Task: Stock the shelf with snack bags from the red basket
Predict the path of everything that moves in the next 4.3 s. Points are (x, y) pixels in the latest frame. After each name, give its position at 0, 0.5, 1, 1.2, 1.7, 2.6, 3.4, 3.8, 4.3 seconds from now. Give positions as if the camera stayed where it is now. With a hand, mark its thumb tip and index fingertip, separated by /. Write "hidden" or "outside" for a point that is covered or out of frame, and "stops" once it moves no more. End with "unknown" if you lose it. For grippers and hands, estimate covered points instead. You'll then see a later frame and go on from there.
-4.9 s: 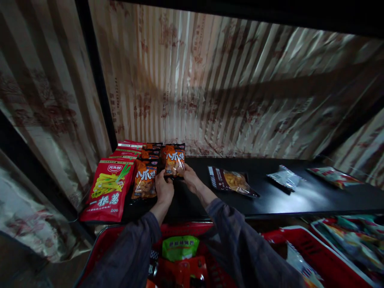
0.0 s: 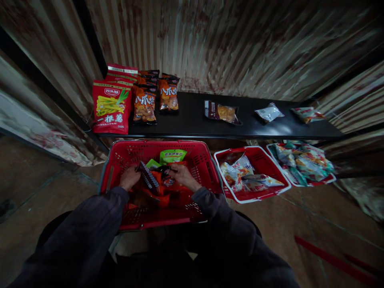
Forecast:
orange and black snack bag: (167, 176) (189, 158) (181, 161) (176, 161) (177, 166) (193, 154) (178, 165) (176, 168) (178, 165)
orange and black snack bag: hidden hidden hidden hidden hidden (154, 149) (153, 160) (152, 166) (152, 166)
red-orange packet with checkered edge: (150, 181) (157, 194) (159, 190) (165, 199) (161, 185) (153, 187) stops
left hand: (139, 173)/(141, 170) (139, 192)/(144, 192) (153, 190)/(156, 179) (159, 204)/(169, 200) (151, 179)/(155, 171) (142, 150)/(139, 155) (166, 166)/(165, 159) (170, 176)/(172, 171) (169, 173)/(171, 166)
right hand: (166, 170)/(170, 172) (201, 159)/(203, 160) (194, 159)/(195, 160) (185, 159)/(186, 160) (183, 160)/(184, 163) (203, 150)/(205, 153) (187, 155)/(190, 157) (187, 154)/(186, 153) (192, 150)/(191, 153)

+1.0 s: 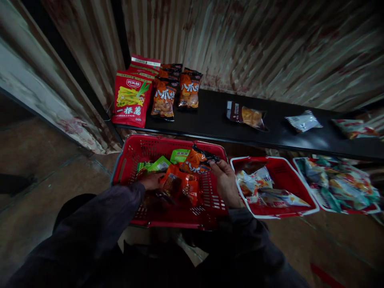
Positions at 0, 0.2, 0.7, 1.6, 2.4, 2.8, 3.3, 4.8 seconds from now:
orange and black snack bag: (197, 162) (191, 162) (190, 167) (210, 157) (192, 167) (190, 169) (193, 166) (175, 152)
orange and black snack bag: hidden hidden hidden (170, 147) (167, 158) (166, 164) (166, 164) hidden
red-orange packet with checkered edge: (169, 189) (173, 198) (172, 182) stops
left hand: (162, 187)/(166, 177) (167, 203)/(178, 200) (161, 176)/(165, 168) (157, 145)/(153, 150) (180, 165)/(178, 158) (183, 177)/(184, 171) (183, 174)/(185, 167) (172, 145)/(171, 142)
right hand: (211, 162)/(212, 164) (202, 161)/(201, 162) (198, 162)/(199, 165) (222, 155)/(223, 158) (203, 158)/(206, 160) (204, 157)/(202, 155) (211, 153)/(208, 155) (187, 170)/(188, 164)

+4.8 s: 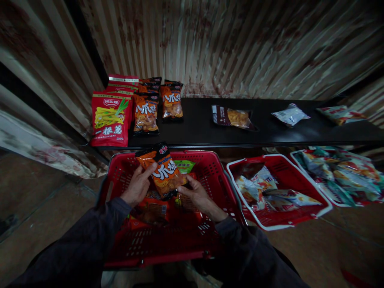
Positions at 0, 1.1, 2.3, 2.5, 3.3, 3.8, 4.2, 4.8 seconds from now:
orange and black snack bag: (162, 170) (166, 170) (172, 161) (172, 160) (165, 173) (163, 174) (166, 179) (168, 179)
left hand: (156, 164)/(156, 158) (156, 165)/(158, 158) (164, 169)/(158, 157) (164, 169)/(156, 154) (153, 160)/(159, 160) (151, 160)/(156, 160) (155, 162)/(161, 162) (155, 159)/(154, 157)
right hand: (178, 189)/(178, 180) (181, 190)/(179, 179) (189, 182)/(188, 173) (188, 182)/(188, 172) (173, 206)/(164, 200) (175, 206)/(168, 200) (178, 195)/(177, 177) (179, 199)/(177, 184)

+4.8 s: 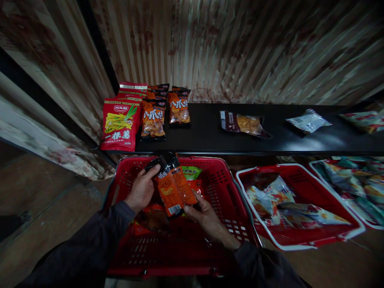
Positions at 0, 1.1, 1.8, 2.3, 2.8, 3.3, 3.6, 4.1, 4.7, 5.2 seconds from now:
orange and black snack bag: (173, 186) (173, 182) (177, 178) (175, 177) (181, 181) (174, 183) (175, 182) (181, 180) (196, 176) (195, 177)
left hand: (160, 165)/(160, 163) (160, 166)/(162, 163) (173, 181)/(172, 171) (176, 185)/(173, 170) unknown
right hand: (184, 208)/(182, 191) (187, 204)/(183, 190) (197, 194)/(191, 185) (192, 194)/(189, 182) (185, 202)/(190, 179) (181, 203)/(187, 181) (183, 203)/(189, 180) (194, 194)/(194, 179) (193, 196)/(198, 176) (204, 193)/(197, 183)

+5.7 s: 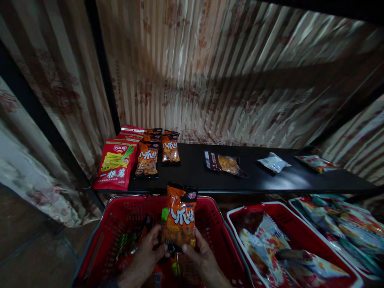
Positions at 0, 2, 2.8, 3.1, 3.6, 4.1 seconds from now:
orange and black snack bag: (181, 218) (173, 156) stops
left hand: (172, 244)/(170, 230) (172, 173)/(164, 162) (171, 157)/(161, 151) stops

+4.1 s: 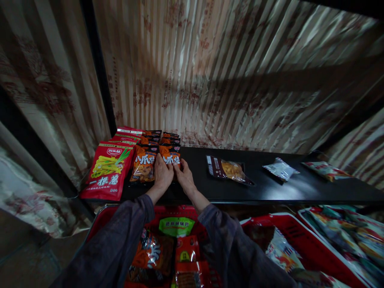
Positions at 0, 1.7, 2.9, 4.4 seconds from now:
orange and black snack bag: (149, 251) (149, 248) (162, 240) (163, 230)
left hand: (169, 164)/(159, 155) (140, 246)/(138, 241) (144, 222)/(140, 220) (151, 226)/(151, 221)
right hand: (175, 163)/(180, 159) (165, 253)/(169, 244) (190, 257)/(190, 246) (186, 259)/(182, 255)

